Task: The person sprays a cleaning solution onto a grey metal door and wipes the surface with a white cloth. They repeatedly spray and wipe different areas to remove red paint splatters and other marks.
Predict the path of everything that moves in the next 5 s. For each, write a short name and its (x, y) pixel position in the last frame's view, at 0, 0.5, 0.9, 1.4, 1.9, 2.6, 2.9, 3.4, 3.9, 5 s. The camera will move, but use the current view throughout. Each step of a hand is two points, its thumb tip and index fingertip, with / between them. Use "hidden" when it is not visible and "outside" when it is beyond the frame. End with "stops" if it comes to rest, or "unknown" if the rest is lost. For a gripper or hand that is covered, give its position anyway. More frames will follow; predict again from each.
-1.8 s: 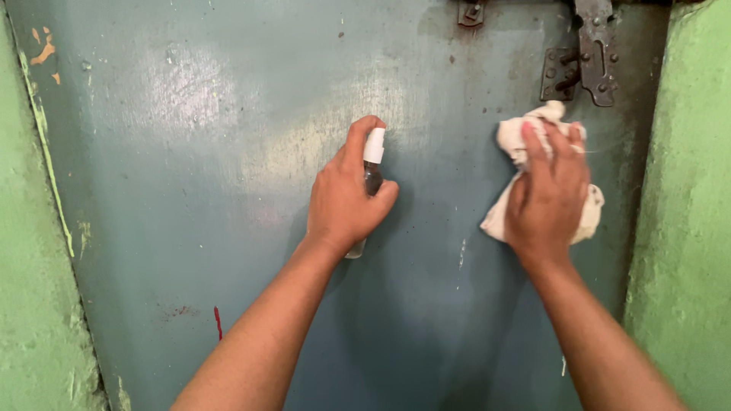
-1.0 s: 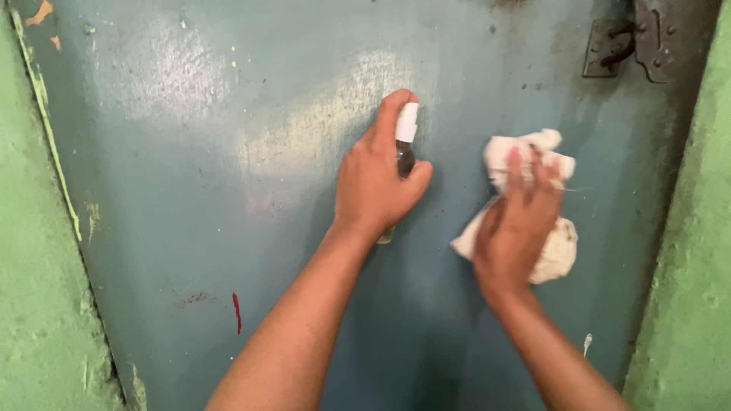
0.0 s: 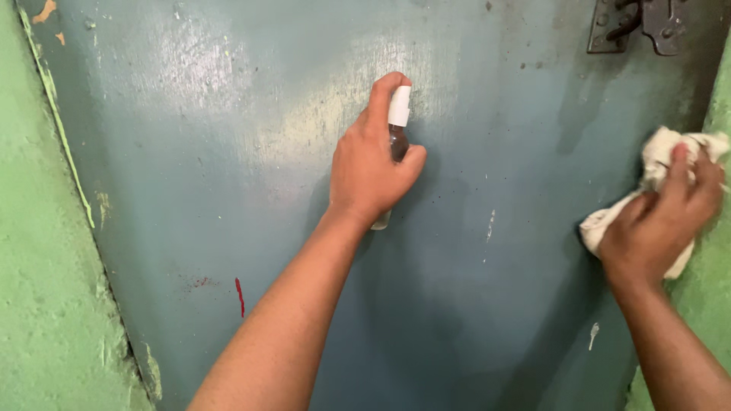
clear spray bottle with white nozzle: (392, 156) (394, 158) (397, 160) (396, 158) (396, 159) (394, 159) (324, 132) (222, 133) (189, 160) (184, 162)
white cloth: (659, 205) (514, 191) (468, 173) (653, 178) (562, 176) (453, 157) (452, 158) (449, 160) (394, 184) hidden
left hand: (408, 150)/(403, 82) (414, 149)/(398, 77) (416, 149)/(399, 77) (410, 152)/(402, 83) (412, 151)/(399, 81) (413, 149)/(398, 78) (340, 107)/(308, 47) (234, 112)/(192, 61) (205, 141)/(167, 87) (200, 139)/(163, 92)
right hand: (656, 195)/(679, 151) (499, 190)/(506, 135) (455, 170)/(442, 125) (640, 161)/(667, 120) (554, 157)/(568, 111) (416, 148)/(413, 105) (427, 153)/(415, 109) (429, 154)/(415, 110) (371, 177)/(353, 136) unknown

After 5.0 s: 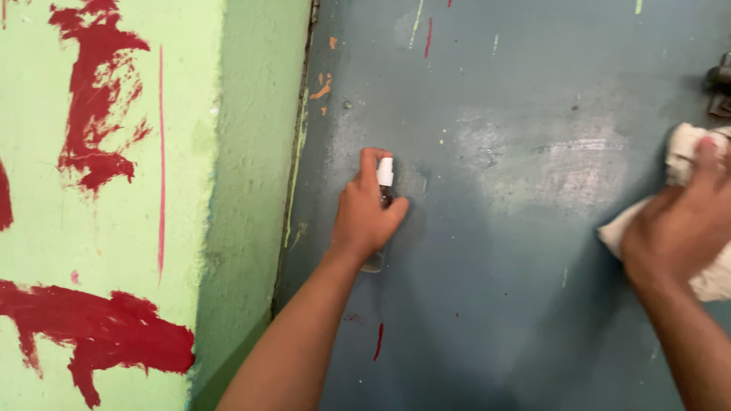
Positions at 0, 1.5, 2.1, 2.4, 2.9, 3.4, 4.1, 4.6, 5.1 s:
white cloth: hidden hidden (443, 203) (489, 200) (692, 205) (680, 258) (444, 237) (582, 240) (729, 272)

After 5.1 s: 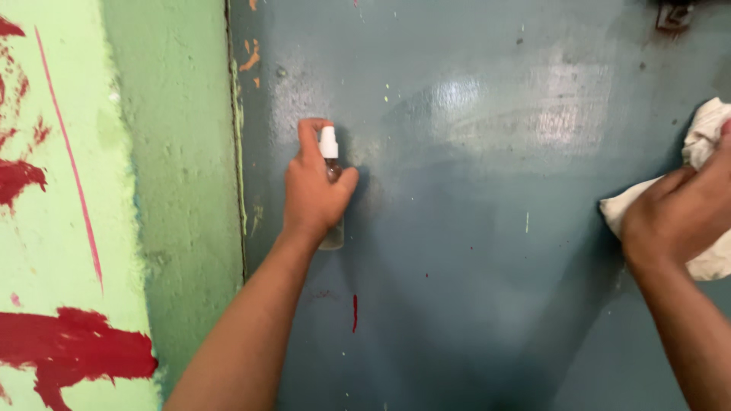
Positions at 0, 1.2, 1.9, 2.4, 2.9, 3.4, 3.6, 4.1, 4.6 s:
clear spray bottle with white nozzle: (331, 187) (315, 157) (382, 89) (334, 90) (294, 128) (295, 129) (298, 133) (243, 95) (272, 121)
white cloth: (691, 194) (536, 34) (604, 49) (508, 73) (421, 61) (608, 17) (517, 10) (329, 109) (402, 72)
left hand: (345, 169)/(324, 128) (329, 139)/(308, 89) (395, 65)/(374, 10) (349, 68)/(322, 14) (311, 109)/(282, 67) (310, 107)/(281, 65) (312, 111)/(286, 69) (255, 65)/(210, 10) (286, 99)/(253, 48)
right hand: (679, 169)/(714, 124) (527, 27)/outside (587, 35)/outside (482, 65)/(487, 6) (408, 61)/(374, 18) outside outside (289, 127)/(276, 87) (384, 74)/(355, 39)

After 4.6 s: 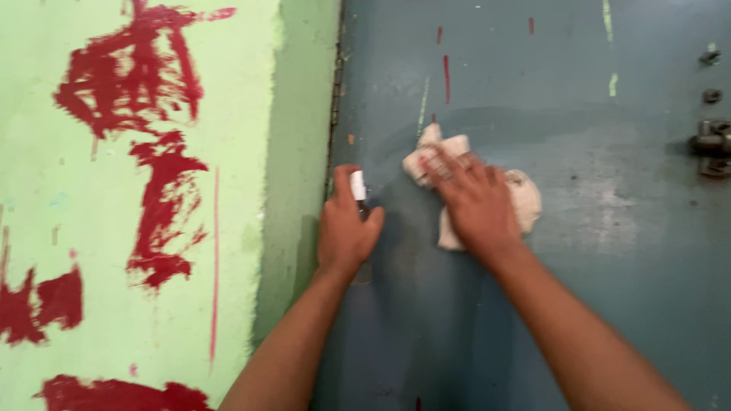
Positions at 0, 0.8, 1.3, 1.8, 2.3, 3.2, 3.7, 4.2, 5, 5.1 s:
clear spray bottle with white nozzle: (360, 226) (359, 242) (357, 243) (356, 243) (396, 274) stops
white cloth: (471, 191) (531, 205) (426, 244) (603, 211) (612, 211) (487, 270) outside (676, 272) (509, 251) (543, 244)
left hand: (374, 209)/(352, 171) (370, 225)/(352, 191) (372, 222)/(352, 190) (366, 227)/(349, 193) (410, 258)/(391, 220) stops
right hand: (454, 192)/(431, 164) (514, 196)/(506, 157) (407, 243)/(389, 206) (586, 207)/(572, 168) (597, 210)/(589, 178) (467, 268)/(444, 234) (715, 260)/(705, 226) (651, 261)/(653, 225) (489, 250)/(465, 215) (524, 242)/(502, 205)

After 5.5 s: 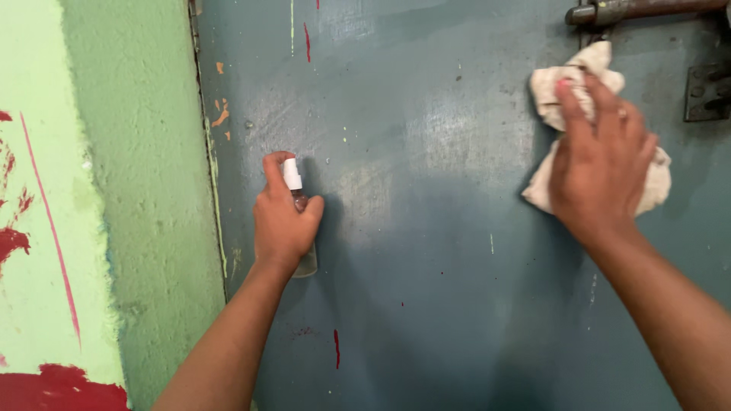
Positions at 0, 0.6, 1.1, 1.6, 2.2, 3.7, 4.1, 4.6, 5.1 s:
clear spray bottle with white nozzle: (299, 217) (300, 215) (299, 214) (298, 214) (298, 215) (296, 215) (296, 216) (297, 216) (263, 245)
white cloth: (595, 134) (501, 183) (381, 224) (541, 181) (572, 194) (609, 187) (557, 203) (419, 222) (422, 223)
left hand: (309, 198)/(287, 158) (310, 198)/(284, 155) (316, 195)/(286, 156) (310, 199)/(285, 158) (309, 199)/(283, 155) (306, 199)/(282, 156) (308, 198)/(282, 155) (308, 200)/(282, 157) (275, 226)/(250, 188)
right hand: (576, 136)/(562, 92) (486, 177)/(479, 132) (365, 232)/(334, 197) (525, 182)/(503, 147) (553, 190)/(552, 145) (590, 188)/(582, 150) (545, 201)/(540, 158) (396, 218)/(378, 185) (398, 216)/(378, 184)

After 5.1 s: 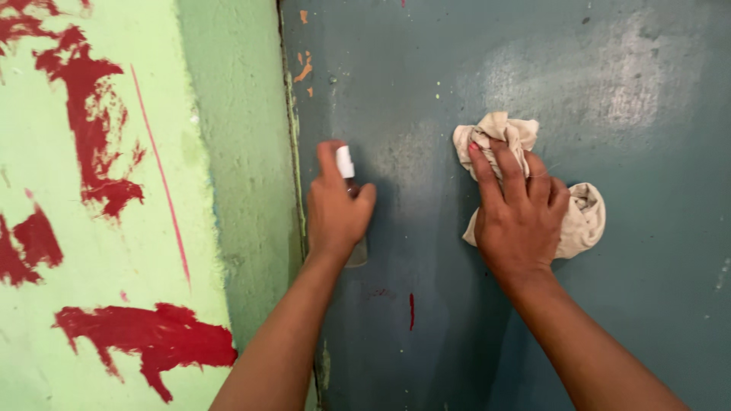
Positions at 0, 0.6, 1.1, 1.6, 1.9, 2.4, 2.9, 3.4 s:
clear spray bottle with white nozzle: (351, 205) (317, 241) (307, 234) (300, 235) (300, 236) (297, 240) (347, 257) (386, 250)
white cloth: (527, 191) (527, 190) (429, 267) (379, 180) (384, 124) (377, 248) (467, 245) (724, 131)
left hand: (363, 187)/(339, 148) (328, 220)/(307, 189) (323, 216)/(304, 177) (319, 217)/(304, 173) (317, 220)/(303, 174) (311, 219)/(292, 177) (365, 236)/(345, 194) (399, 232)/(378, 192)
right hand: (497, 182)/(479, 146) (498, 184)/(480, 148) (410, 285)/(380, 250) (359, 192)/(328, 172) (356, 131)/(327, 96) (340, 275)/(326, 254) (445, 260)/(405, 234) (718, 146)/(698, 95)

